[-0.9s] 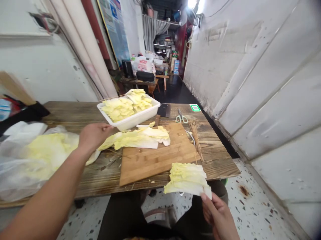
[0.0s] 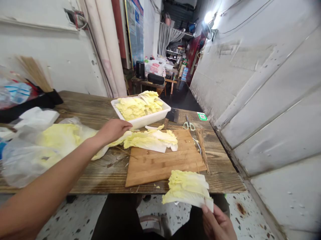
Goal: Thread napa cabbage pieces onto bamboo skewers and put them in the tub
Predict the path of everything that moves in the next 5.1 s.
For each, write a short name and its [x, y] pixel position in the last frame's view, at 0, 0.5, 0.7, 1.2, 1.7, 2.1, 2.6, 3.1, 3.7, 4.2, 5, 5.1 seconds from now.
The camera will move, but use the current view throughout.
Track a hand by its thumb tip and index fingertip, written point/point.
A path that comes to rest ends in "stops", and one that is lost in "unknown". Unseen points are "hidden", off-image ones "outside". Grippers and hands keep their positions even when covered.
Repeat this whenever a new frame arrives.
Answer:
bamboo skewer filled with cabbage: [188, 189] [192, 192] [193, 189] [191, 165] [183, 167] [184, 167] [185, 168] [186, 169] stops
narrow cabbage leaf: hidden hidden hidden hidden hidden hidden hidden hidden [158, 139] [158, 139] [151, 138] [149, 139]
cabbage leaf with white stem: [160, 137] [160, 137] [160, 137] [160, 137] [160, 137] [160, 138] [154, 149] [155, 151] [157, 163] stops
left hand: [133, 129]/[130, 127] [164, 128]/[161, 126] [167, 134]/[165, 130] [167, 141]/[164, 134] [164, 141]/[163, 132] [160, 145]/[161, 144] [147, 153]/[155, 153] [156, 138]/[155, 132] [147, 148]/[147, 145] [155, 128]/[153, 126] [150, 135]/[145, 132] [145, 138]/[141, 133]
right hand: [203, 204]/[197, 207] [210, 207]/[202, 207] [210, 204]/[201, 204] [194, 196]/[191, 178] [185, 194]/[185, 179] [187, 194]/[186, 179] [191, 193]/[188, 180] [193, 193]/[190, 181] [194, 192]/[192, 181] stops

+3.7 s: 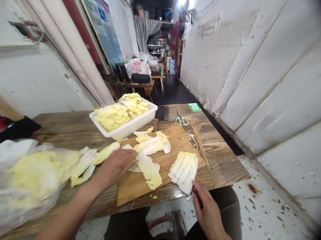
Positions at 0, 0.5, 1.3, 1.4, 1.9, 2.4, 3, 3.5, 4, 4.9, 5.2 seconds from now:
bamboo skewer filled with cabbage: [184, 171] [184, 171] [184, 172] [184, 171] [184, 171] [185, 171] [183, 171] [184, 172] [186, 169] outside outside
small yellow cabbage piece: hidden hidden hidden hidden hidden hidden hidden hidden [110, 139] [131, 203] [142, 236]
narrow cabbage leaf: [148, 145] [148, 145] [138, 146] [136, 146] [144, 152] [139, 157] stops
left hand: [135, 158]/[137, 153] [144, 132]/[142, 130] [132, 143]/[130, 141] [129, 148]/[126, 143] [143, 153]/[147, 146] [122, 139]/[118, 137] [131, 139]/[129, 135] [136, 135]/[135, 130] [111, 136]/[105, 139] unknown
right hand: [195, 193]/[191, 182] [196, 194]/[192, 182] [196, 194]/[192, 182] [196, 195]/[191, 182] [196, 194]/[192, 181] [195, 193]/[192, 181] [195, 193]/[191, 181] [195, 194]/[189, 181] [191, 190]/[190, 176] outside outside

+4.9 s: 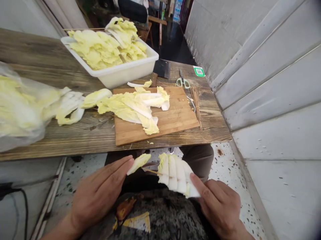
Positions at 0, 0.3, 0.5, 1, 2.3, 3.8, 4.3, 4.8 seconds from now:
bamboo skewer filled with cabbage: [176, 175] [173, 175] [174, 175] [174, 175] [175, 175] [173, 177] [171, 178] [168, 180]
small yellow cabbage piece: [133, 141] [144, 163] [146, 164] [144, 162] [144, 163] hidden hidden hidden
right hand: [199, 188]/[190, 172] [197, 188]/[188, 175] [198, 187]/[189, 175] [198, 189]/[189, 176] [198, 187]/[190, 175] [197, 190]/[188, 177] [196, 191]/[185, 177] [192, 192]/[183, 178]

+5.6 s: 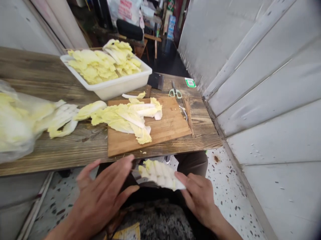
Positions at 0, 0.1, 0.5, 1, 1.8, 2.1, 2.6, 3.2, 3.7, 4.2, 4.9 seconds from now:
bamboo skewer filled with cabbage: [161, 175] [160, 171] [161, 146] [144, 118] [85, 54] outside [65, 24] [82, 36] [96, 45] [92, 55] [90, 50]
left hand: [129, 184]/[133, 164] [127, 177]/[119, 151] [130, 172]/[132, 155] [142, 134]/[137, 117] [64, 35]/[85, 52] outside [68, 9]/[75, 13] unknown
right hand: [181, 182]/[174, 174] [181, 175]/[175, 173] [179, 170]/[170, 156] [150, 152]/[149, 134] [171, 128]/[166, 127] [171, 130]/[165, 127] [171, 131]/[165, 128] [170, 132]/[164, 129] [171, 131]/[165, 127] [170, 132]/[165, 129] [198, 122]/[197, 121]

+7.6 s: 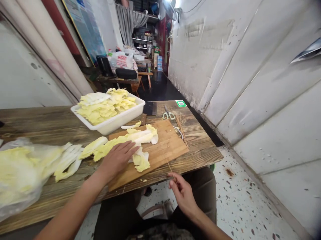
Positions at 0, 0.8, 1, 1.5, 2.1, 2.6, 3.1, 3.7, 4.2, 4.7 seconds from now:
bamboo skewer: [173, 175] [166, 182] [171, 188] [175, 206] [177, 209] [178, 209] [178, 210] [187, 211] [193, 222] [192, 222]
narrow cabbage leaf: [131, 148] [132, 149] [113, 178] [129, 216] [129, 217] [129, 218] [130, 218] [141, 209] [144, 216] [147, 222]
left hand: [129, 155]/[138, 148] [133, 151]/[133, 153] [119, 161]/[115, 156] [132, 195]/[134, 194] [133, 196]/[135, 197] [134, 198]/[136, 197] [135, 199]/[137, 197] [136, 210]/[142, 207] [132, 231]/[145, 221] [135, 235]/[148, 227]
right hand: [171, 181]/[167, 176] [168, 185]/[159, 179] [169, 190]/[159, 179] [168, 207]/[155, 196] [171, 213]/[155, 200] [172, 213]/[155, 200] [173, 213]/[156, 201] [169, 216]/[161, 206] [172, 230]/[164, 218] [169, 236]/[160, 222]

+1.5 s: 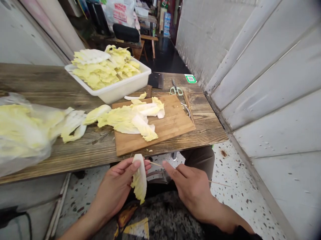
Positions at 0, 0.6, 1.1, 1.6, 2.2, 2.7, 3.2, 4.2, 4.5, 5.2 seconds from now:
bamboo skewer: [183, 175] [185, 177] [186, 177] [186, 178] [195, 180] [200, 188] [199, 189] [180, 167] [178, 164] [198, 181]
narrow cabbage leaf: [139, 177] [140, 178] [140, 179] [141, 179] [150, 174] [153, 179] [155, 184] [170, 167] [171, 163] [181, 174]
cabbage leaf with white stem: [144, 127] [144, 127] [144, 127] [144, 127] [144, 127] [144, 127] [144, 127] [144, 127] [144, 128] [152, 169]
left hand: [142, 161]/[142, 161] [143, 162]/[144, 163] [144, 164]/[144, 163] [146, 164]/[145, 163] [146, 173]/[151, 172] [142, 189]/[153, 182] [145, 192]/[156, 187] [135, 133]/[135, 132] [142, 122]/[135, 121] [140, 170]/[146, 164]
right hand: [176, 174]/[163, 164] [179, 179]/[163, 167] [179, 179]/[164, 167] [180, 180]/[164, 169] [178, 182]/[170, 173] [180, 192]/[171, 182] [177, 196]/[168, 185] [188, 171]/[179, 162] [186, 168]/[176, 162] [194, 179]/[184, 172]

